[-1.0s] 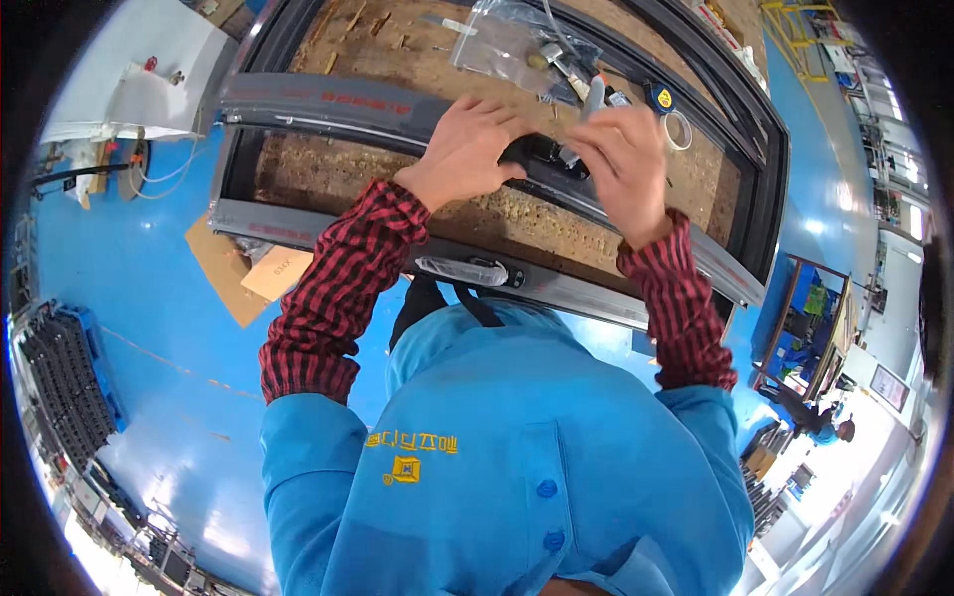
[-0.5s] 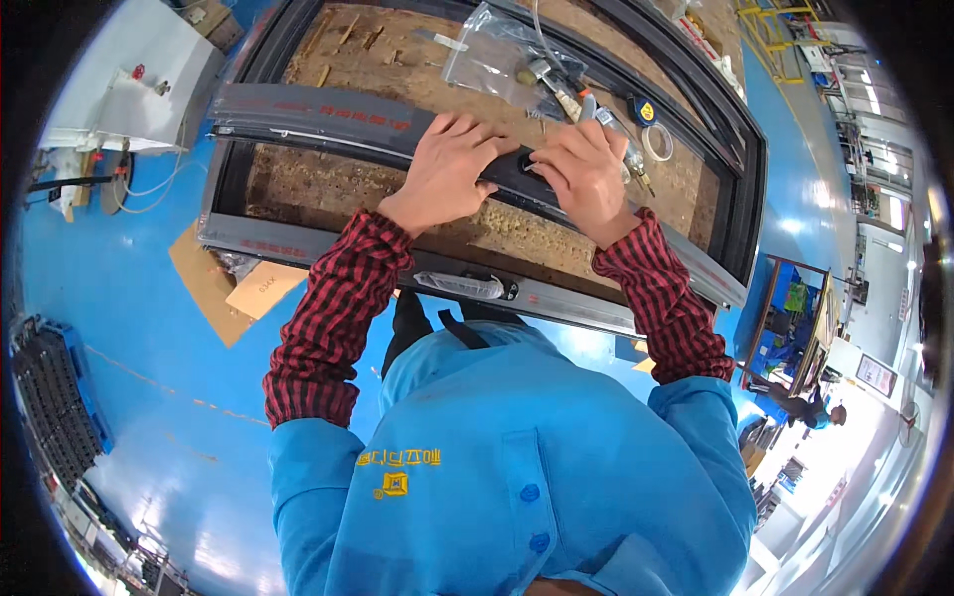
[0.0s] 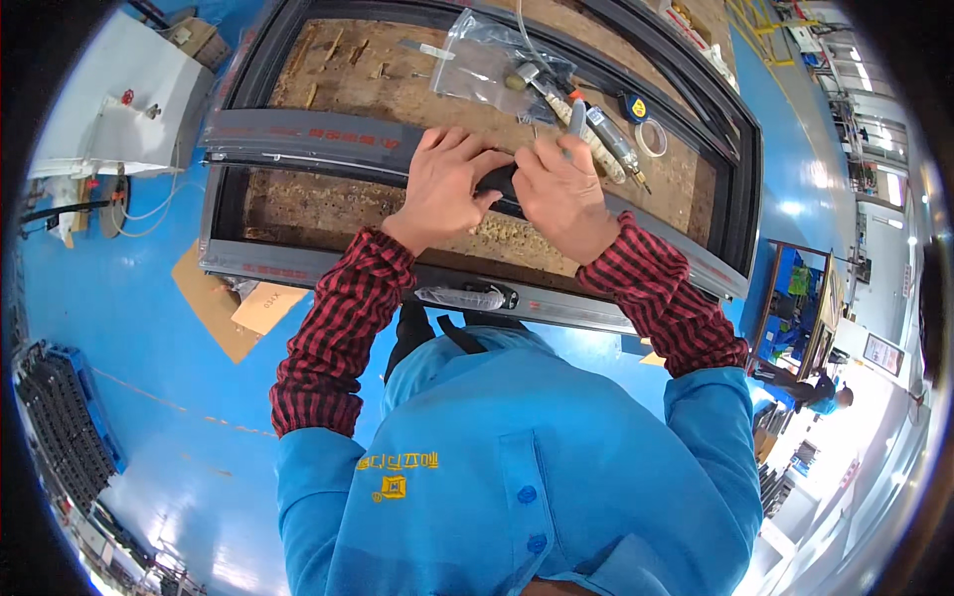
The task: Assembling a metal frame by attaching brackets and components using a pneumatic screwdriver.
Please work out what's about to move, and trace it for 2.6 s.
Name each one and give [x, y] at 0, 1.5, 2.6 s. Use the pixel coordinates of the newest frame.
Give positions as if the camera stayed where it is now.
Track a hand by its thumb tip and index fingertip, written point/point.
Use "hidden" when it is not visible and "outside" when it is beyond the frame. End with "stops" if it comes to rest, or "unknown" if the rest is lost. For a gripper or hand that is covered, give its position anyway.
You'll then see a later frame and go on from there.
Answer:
pneumatic screwdriver: [608, 134] [608, 134] [618, 108]
right hand: [527, 182]/[525, 178] [575, 165]/[578, 144] [609, 138]/[615, 110]

